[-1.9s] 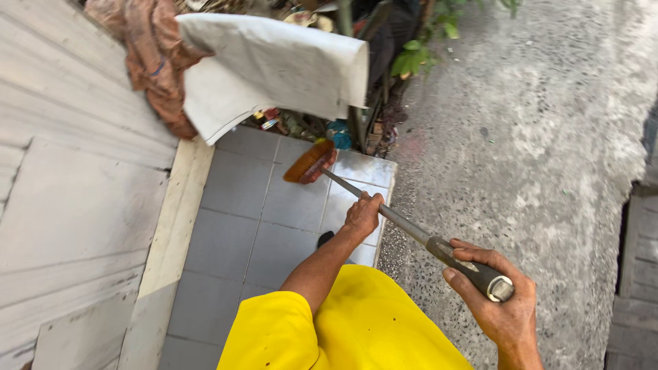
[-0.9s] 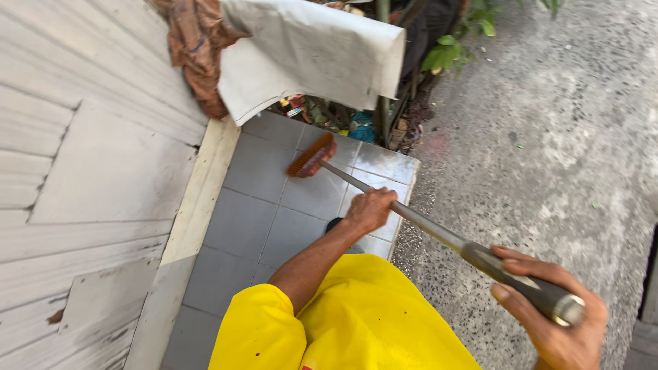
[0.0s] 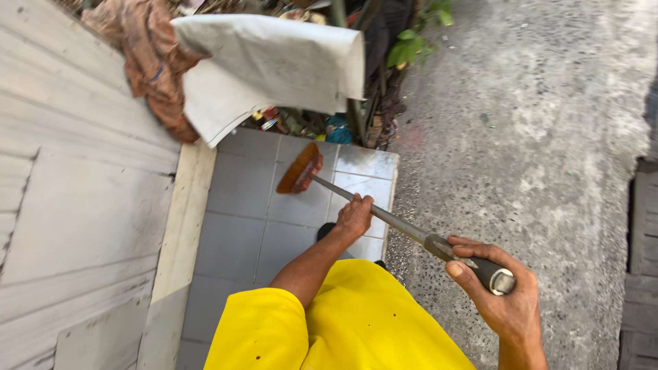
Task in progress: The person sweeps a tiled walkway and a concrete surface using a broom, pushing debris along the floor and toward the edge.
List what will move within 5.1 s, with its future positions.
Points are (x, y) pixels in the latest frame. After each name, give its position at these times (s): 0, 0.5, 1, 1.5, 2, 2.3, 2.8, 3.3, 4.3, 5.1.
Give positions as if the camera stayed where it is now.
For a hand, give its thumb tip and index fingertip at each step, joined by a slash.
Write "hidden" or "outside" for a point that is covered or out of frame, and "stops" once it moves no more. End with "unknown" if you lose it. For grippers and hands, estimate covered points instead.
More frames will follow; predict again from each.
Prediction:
long-handled broom with orange bristles: (380, 213) (492, 278) (378, 227) (292, 192) (357, 229) (448, 286) (439, 295) (289, 245) (478, 335) (304, 221)
left hand: (368, 213)/(368, 204) (465, 265)/(464, 260) (368, 222)/(366, 219) (298, 197)/(294, 186) (353, 226)/(352, 214) (430, 268)/(431, 259) (424, 282)/(422, 273) (290, 234)/(287, 226) (456, 311)/(457, 313) (299, 211)/(301, 198)
right hand: (450, 264)/(457, 253) outside/(607, 361) (495, 283)/(496, 268) (362, 214)/(364, 203) (437, 288)/(441, 279) outside outside (359, 290)/(359, 279) outside (371, 282)/(375, 269)

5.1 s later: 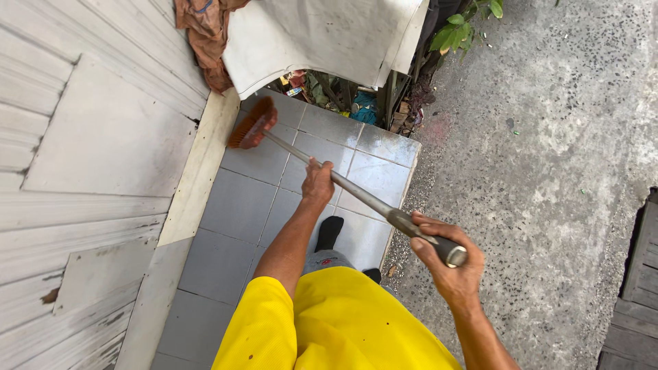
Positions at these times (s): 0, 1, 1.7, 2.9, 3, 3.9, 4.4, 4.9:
long-handled broom with orange bristles: (340, 181) (500, 298) (301, 211) (197, 178) (194, 181) (165, 226) (156, 276) outside
left hand: (327, 176)/(331, 163) (457, 265)/(464, 267) (333, 218)/(324, 209) (115, 251)/(136, 238) (114, 240)/(135, 233) (82, 312)/(74, 300) outside outside
right hand: (417, 242)/(422, 230) outside (322, 327)/(315, 287) (227, 179)/(231, 174) (224, 182)/(230, 177) (214, 221)/(207, 221) (203, 257)/(200, 255) (182, 369)/(176, 369)

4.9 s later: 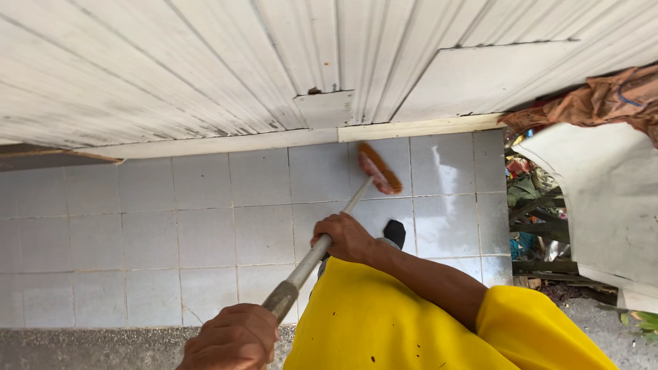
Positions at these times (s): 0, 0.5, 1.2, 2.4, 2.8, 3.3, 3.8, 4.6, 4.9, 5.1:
long-handled broom with orange bristles: (321, 247) (273, 249) (352, 285) (438, 315) (416, 302) (320, 351) (264, 356) (340, 363) outside (449, 340)
left hand: (266, 344)/(270, 346) (210, 342)/(217, 348) outside/(319, 367) outside outside outside outside outside outside outside
right hand: (320, 245)/(320, 241) (277, 243)/(279, 242) (337, 273)/(339, 269) (402, 297)/(404, 294) (390, 280)/(391, 276) (322, 326)/(320, 325) (272, 325)/(273, 321) (329, 325)/(330, 322) (368, 343)/(368, 340) (430, 304)/(429, 304)

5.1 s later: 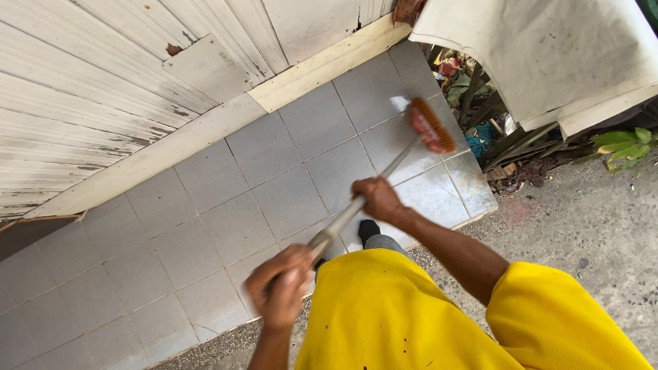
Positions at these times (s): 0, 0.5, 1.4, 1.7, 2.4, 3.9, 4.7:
long-handled broom with orange bristles: (355, 207) (344, 213) (358, 222) (355, 233) (372, 230) (291, 278) (252, 282)
left hand: (291, 274)/(297, 264) (278, 282)/(284, 268) (287, 289)/(295, 274) (272, 313)/(268, 321) (295, 297)/(295, 309) (219, 307)/(229, 301) (138, 313)/(151, 305)
right hand: (358, 198)/(355, 198) (336, 209)/(335, 208) (348, 218)/(348, 216) (351, 229)/(347, 226) (359, 225)/(356, 223) (317, 261)/(315, 255) (273, 269)/(272, 266)

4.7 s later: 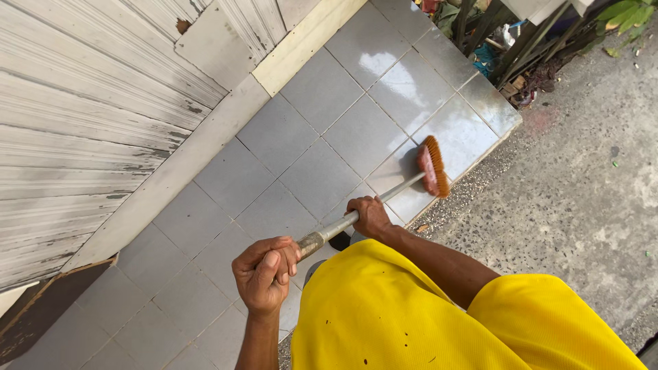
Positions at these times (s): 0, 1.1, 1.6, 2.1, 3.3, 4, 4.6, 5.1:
long-handled broom with orange bristles: (349, 219) (268, 250) (336, 201) (260, 202) (351, 54) (262, 123) (207, 232) (206, 260)
left hand: (270, 253)/(282, 239) outside/(159, 342) (266, 243)/(269, 228) (126, 317)/(91, 284) (305, 50)/(308, 41) (195, 160)/(184, 144) (116, 369)/(79, 358) (167, 349)/(144, 341)
right hand: (349, 218)/(348, 215) (279, 241)/(274, 237) (350, 196)/(342, 189) (281, 207)/(274, 205) (360, 70)/(357, 68) (279, 138)/(275, 136) (241, 225)/(237, 225) (231, 245)/(226, 245)

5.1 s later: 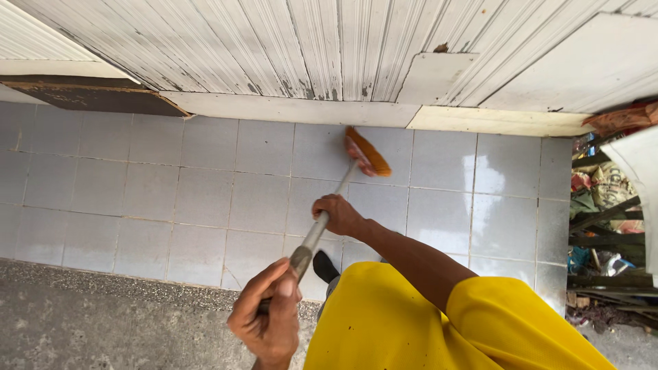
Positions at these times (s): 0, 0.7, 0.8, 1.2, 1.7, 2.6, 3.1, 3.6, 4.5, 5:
long-handled broom with orange bristles: (321, 223) (353, 237) (333, 240) (278, 261) (286, 257) (338, 269) (359, 289) (317, 291) (347, 281) (423, 287)
left hand: (288, 278)/(281, 258) (300, 262)/(304, 251) (270, 277)/(271, 264) (141, 345)/(146, 344) (197, 310)/(193, 293) (270, 315)/(275, 297) (264, 348)/(276, 342) outside/(251, 360) (254, 337)/(265, 356) (368, 295)/(385, 286)
right hand: (320, 217)/(318, 214) (353, 228)/(354, 228) (336, 233)/(335, 231) (287, 253)/(287, 251) (297, 248)/(294, 247) (334, 258)/(332, 254) (353, 281)/(351, 275) (301, 279)/(301, 278) (335, 270)/(334, 270) (407, 279)/(405, 274)

